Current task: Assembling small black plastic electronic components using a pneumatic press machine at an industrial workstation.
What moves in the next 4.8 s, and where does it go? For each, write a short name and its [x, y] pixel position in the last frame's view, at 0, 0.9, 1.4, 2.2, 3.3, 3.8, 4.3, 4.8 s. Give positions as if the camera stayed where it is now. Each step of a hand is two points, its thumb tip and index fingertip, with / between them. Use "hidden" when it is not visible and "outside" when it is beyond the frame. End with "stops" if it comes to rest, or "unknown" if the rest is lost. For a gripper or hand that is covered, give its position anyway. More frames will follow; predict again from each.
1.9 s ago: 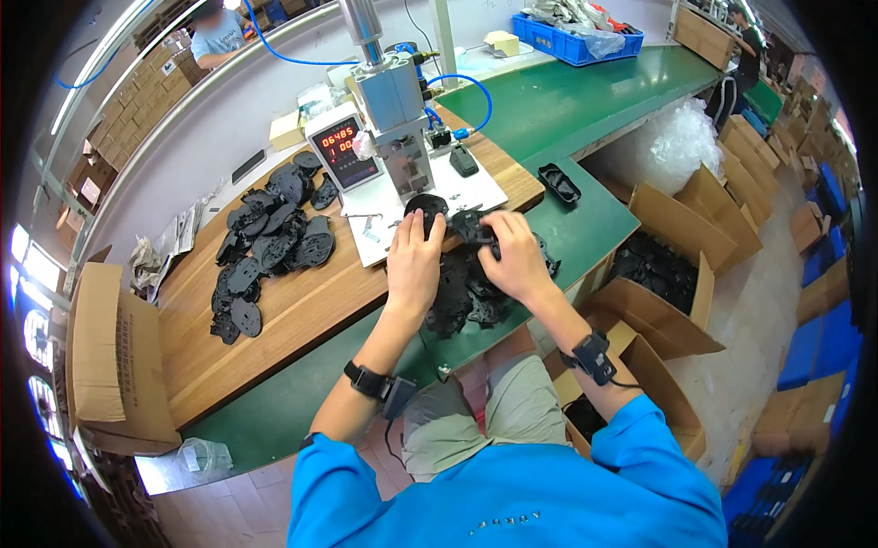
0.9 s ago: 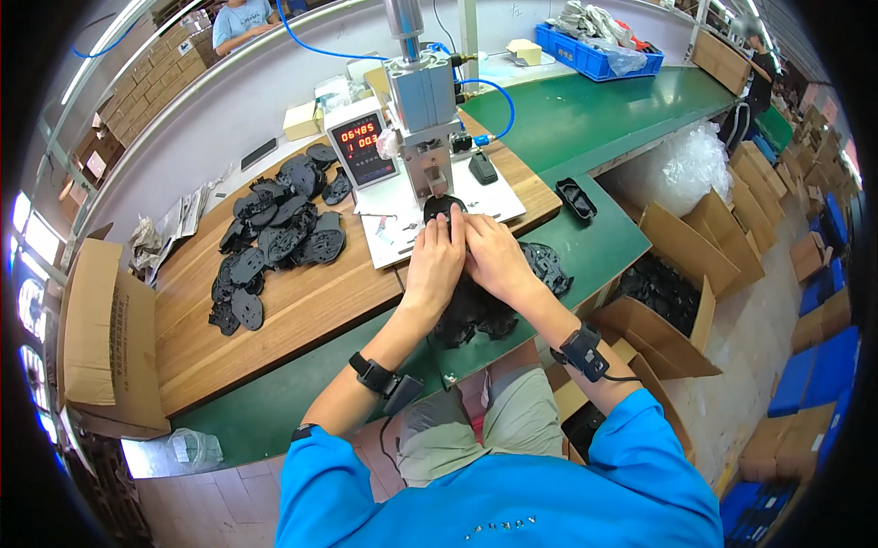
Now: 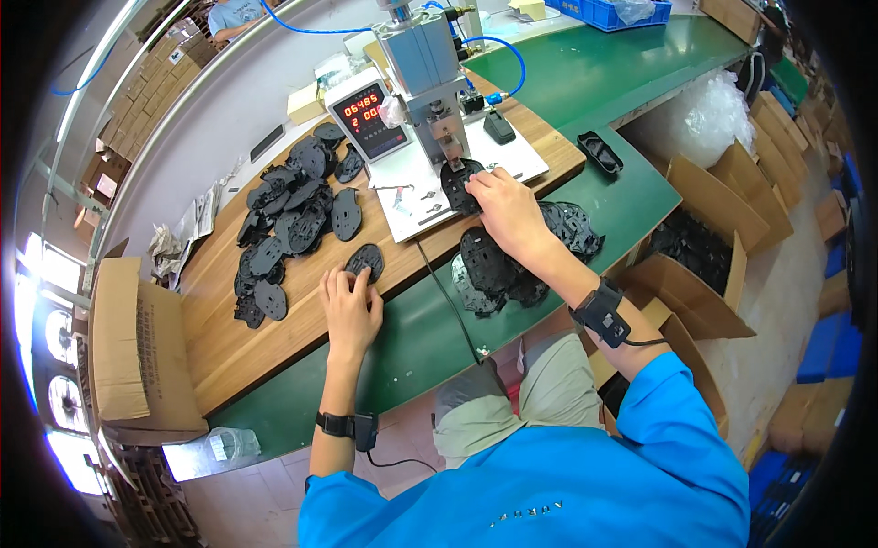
black oval plastic part: [461, 185] [459, 187] [458, 182] [569, 221] [570, 222] hidden hidden hidden
black oval plastic part: [365, 263] [370, 266] [416, 207] [459, 199] [461, 181] [485, 205] [486, 241] [509, 246]
bunch of black oval plastic parts: hidden hidden hidden hidden hidden [565, 237] [537, 241] [546, 249]
left hand: [371, 290]/[366, 269] [367, 307]/[369, 275] [416, 248]/[424, 216] [464, 233]/[478, 199] [466, 215]/[476, 182] [491, 234]/[497, 203] [533, 287]/[513, 242] [547, 319]/[537, 256]
right hand: [484, 197]/[479, 195] [479, 201]/[475, 198] [483, 200]/[472, 188] [573, 233]/[574, 211] [571, 234]/[574, 207] [516, 224]/[509, 180] [545, 252]/[555, 218] [561, 306]/[548, 229]

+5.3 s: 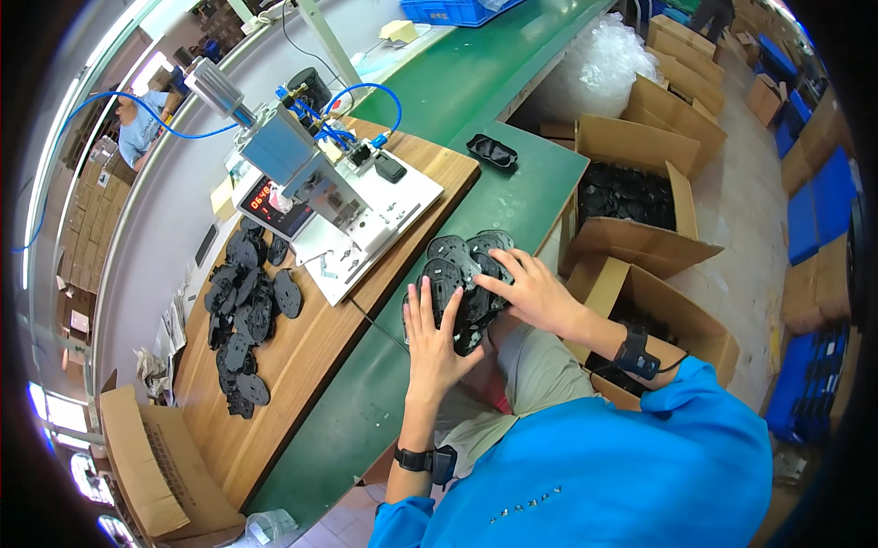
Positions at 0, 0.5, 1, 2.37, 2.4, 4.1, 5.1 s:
bunch of black oval plastic parts: [471, 281] [464, 296] [464, 277] [592, 248] [606, 248] hidden hidden
left hand: [476, 348]/[459, 286] [467, 358]/[440, 293] [450, 329]/[430, 280] [464, 319]/[440, 274] [464, 318]/[441, 273] [432, 296]/[419, 273] [435, 304]/[432, 278]
right hand: [509, 307]/[478, 280] [498, 300]/[462, 281] [496, 289]/[473, 254] [597, 281]/[597, 244] [609, 282]/[609, 245] [458, 348]/[435, 279] [457, 357]/[434, 296]

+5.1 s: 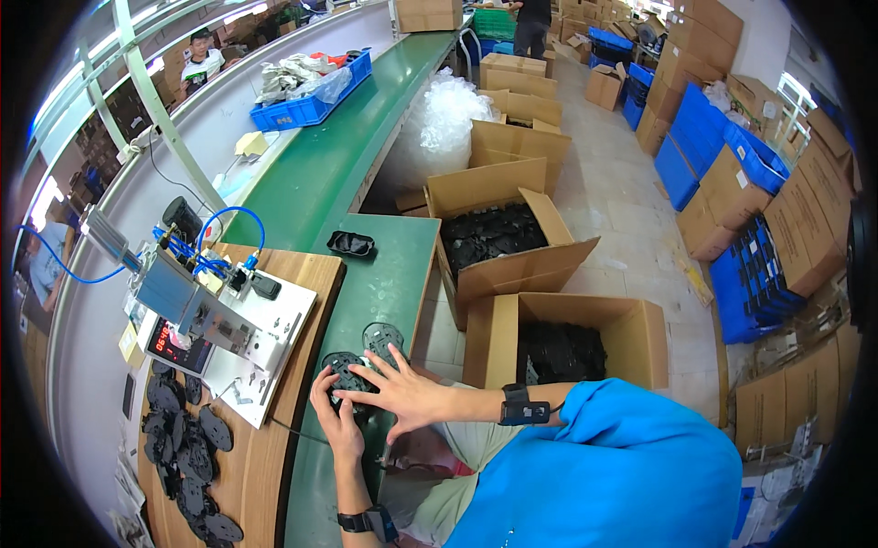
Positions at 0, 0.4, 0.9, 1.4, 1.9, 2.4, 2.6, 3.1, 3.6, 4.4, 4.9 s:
stack of black oval plastic parts: [350, 377] [352, 381] [352, 380] [360, 387] [362, 385] [363, 380] [360, 364] [346, 337] [344, 340] [355, 322] [355, 305]
black oval plastic part: hidden hidden hidden hidden hidden hidden hidden hidden [372, 387] [337, 376] [335, 373]
left hand: [347, 400]/[335, 377] [340, 404]/[331, 377] [352, 400]/[340, 379] [352, 398]/[343, 380] [360, 399]/[349, 376] [344, 397]/[336, 376] [334, 396]/[323, 377] [331, 396]/[324, 378] [385, 399]/[354, 375] [345, 396]/[329, 373] [340, 395]/[326, 372]
right hand: [390, 439]/[343, 392] [398, 433]/[346, 400] [400, 437]/[347, 408] [400, 434]/[362, 415] [396, 433]/[364, 415] [398, 416]/[366, 403] [384, 403]/[356, 384] [356, 369]/[343, 341] [360, 369]/[343, 347] [366, 323]/[367, 311] [385, 274]/[376, 289]

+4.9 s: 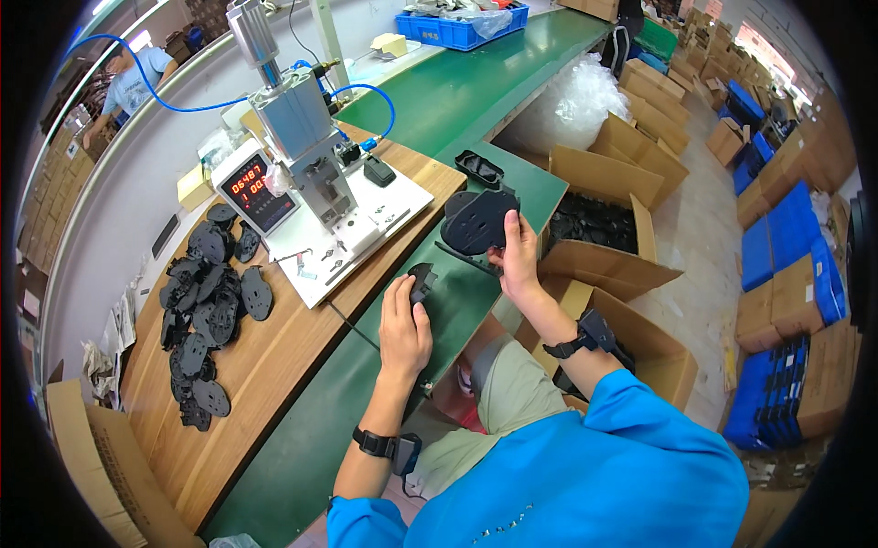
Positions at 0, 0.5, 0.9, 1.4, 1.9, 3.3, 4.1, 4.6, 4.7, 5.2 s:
stack of black oval plastic parts: [477, 223] [612, 296] [593, 347] [630, 354] hidden hidden hidden hidden hidden hidden
black oval plastic part: [420, 282] [416, 291] [431, 291] [480, 352] [571, 361] hidden hidden hidden hidden hidden
black oval plastic part: hidden hidden hidden hidden hidden [352, 391] [365, 232] stops
black oval plastic part: hidden hidden hidden hidden hidden [192, 424] [234, 409] [283, 341] [279, 337] [272, 354]
left hand: [415, 306]/[411, 279] [403, 305]/[405, 280] [418, 300]/[421, 276] [469, 346]/[462, 322] [342, 420]/[323, 399] [361, 420]/[357, 402] [262, 426]/[243, 414] [305, 370]/[287, 349] [297, 363]/[282, 342] [282, 370]/[267, 350]
right hand: [513, 208]/[495, 219] [637, 285]/[623, 289] [600, 342]/[606, 333] [499, 372]/[484, 335] [586, 353]/[587, 351] [379, 415]/[347, 364] [385, 249]/[365, 235] [386, 247]/[363, 239] stops

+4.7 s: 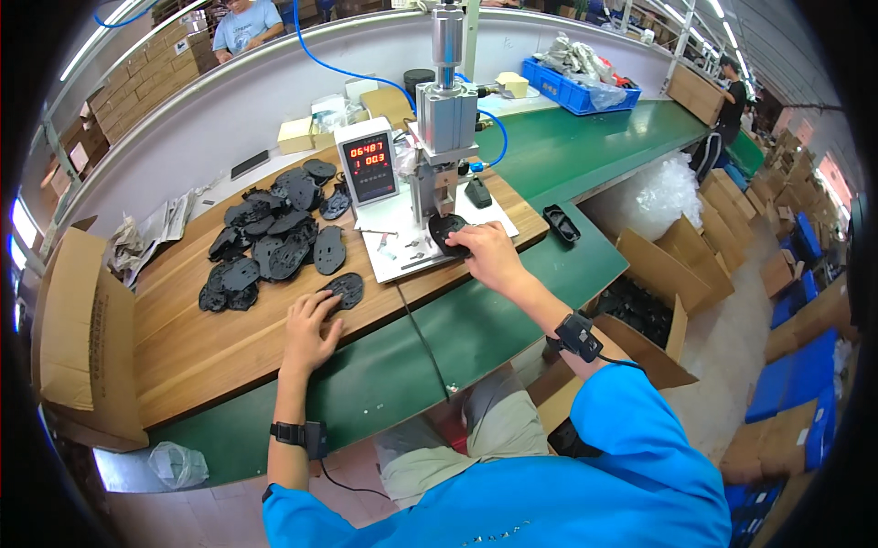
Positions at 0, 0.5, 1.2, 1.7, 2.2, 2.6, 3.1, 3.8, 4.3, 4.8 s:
black oval plastic part: [449, 233] [450, 233] [442, 222] [439, 226] [436, 226] [442, 234] [446, 261] [448, 228] [444, 227] [454, 285]
black oval plastic part: [343, 292] [329, 303] [327, 299] [300, 302] [308, 298] [319, 303] [308, 306] [312, 309] [314, 309] [325, 307]
left hand: [341, 323]/[336, 299] [324, 323]/[319, 300] [319, 313]/[310, 294] [289, 304]/[288, 295] [289, 301]/[287, 287] [303, 304]/[303, 292] [293, 305]/[292, 296] [300, 307]/[297, 297] [303, 309]/[300, 298] [317, 316]/[311, 295]
right hand: [468, 256]/[452, 243] [466, 251]/[452, 239] [458, 239]/[446, 228] [449, 244]/[440, 239] [443, 242]/[437, 241] [453, 249]/[443, 245] [463, 280]/[452, 267] [461, 247]/[447, 234] [460, 242]/[444, 238] [476, 305]/[466, 291]

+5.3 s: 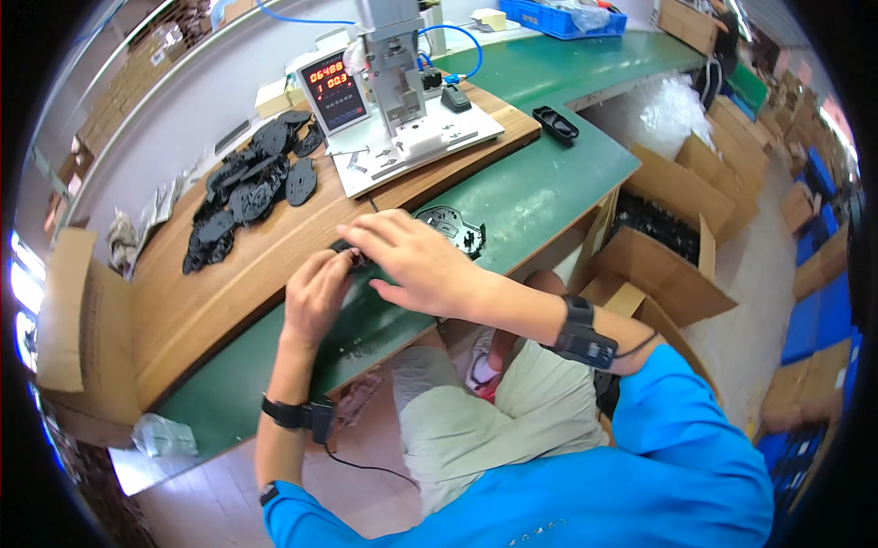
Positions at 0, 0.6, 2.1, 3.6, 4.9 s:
black oval plastic part: [351, 256] [413, 138] [417, 138] [420, 135] [485, 214]
black oval plastic part: [300, 181] [300, 181] [292, 207] [304, 215] [413, 133]
left hand: [347, 273]/[350, 255] [298, 219]/[283, 187] [287, 219]/[275, 196] [294, 226]/[292, 207] [276, 234]/[257, 213]
right hand: [378, 277]/[345, 230] [433, 151]/[412, 141] [437, 151]/[420, 144] [439, 146]/[422, 142] [434, 145]/[414, 131]

